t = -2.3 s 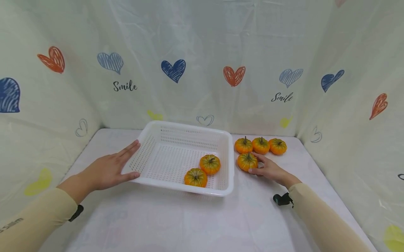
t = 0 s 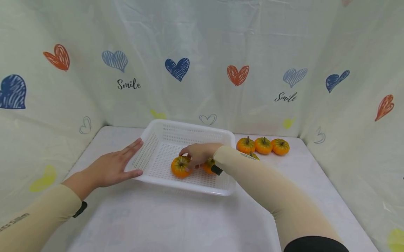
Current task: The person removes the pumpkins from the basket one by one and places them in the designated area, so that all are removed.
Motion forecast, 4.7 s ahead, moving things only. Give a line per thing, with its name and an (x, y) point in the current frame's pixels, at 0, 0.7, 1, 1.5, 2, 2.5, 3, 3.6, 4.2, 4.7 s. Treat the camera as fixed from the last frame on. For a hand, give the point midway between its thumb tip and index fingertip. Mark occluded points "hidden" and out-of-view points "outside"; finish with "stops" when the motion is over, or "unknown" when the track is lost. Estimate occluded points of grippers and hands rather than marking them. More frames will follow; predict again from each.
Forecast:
small orange pumpkin: (181, 167) (172, 162) (171, 161) (172, 161) (172, 162) (173, 162) (175, 150) (188, 138) (216, 130) (248, 137)
right hand: (180, 166) (167, 161) (167, 162) (168, 162) (168, 162) (168, 162) (170, 152) (185, 137) (214, 128) (246, 136)

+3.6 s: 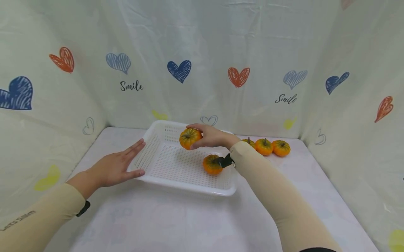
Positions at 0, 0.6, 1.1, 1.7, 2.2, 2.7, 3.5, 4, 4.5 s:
small orange pumpkin: (190, 139) (218, 130) (249, 138) (266, 148) (272, 160) (269, 162) stops
right hand: (186, 138) (215, 129) (247, 137) (265, 148) (271, 159) (269, 162) (271, 163) (279, 153) (227, 129)

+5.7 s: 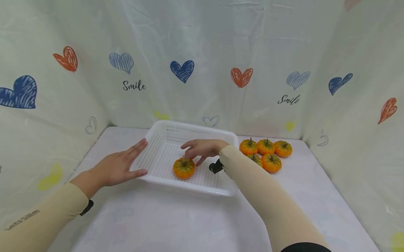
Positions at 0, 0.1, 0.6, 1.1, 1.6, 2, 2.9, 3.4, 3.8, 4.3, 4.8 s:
small orange pumpkin: (184, 168) (184, 169) (184, 170) (180, 170) (180, 170) (179, 170) (181, 164) (181, 157) (182, 151) (191, 142) (214, 133)
right hand: (180, 155) (180, 158) (181, 169) (178, 167) (177, 169) (176, 169) (178, 164) (177, 157) (178, 150) (188, 142) (211, 132)

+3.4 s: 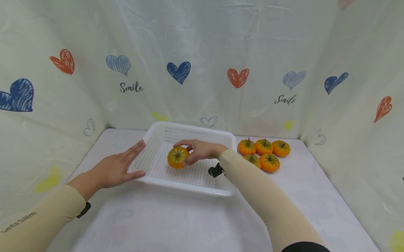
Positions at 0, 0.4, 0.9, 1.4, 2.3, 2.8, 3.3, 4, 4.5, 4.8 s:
small orange pumpkin: (179, 157) (179, 152) (189, 143) (211, 133) (264, 138) (279, 147) (289, 153) (291, 161) (288, 162) (287, 163)
right hand: (175, 158) (176, 151) (185, 142) (209, 132) (264, 135) (281, 144) (290, 150) (292, 159) (289, 161) (289, 161)

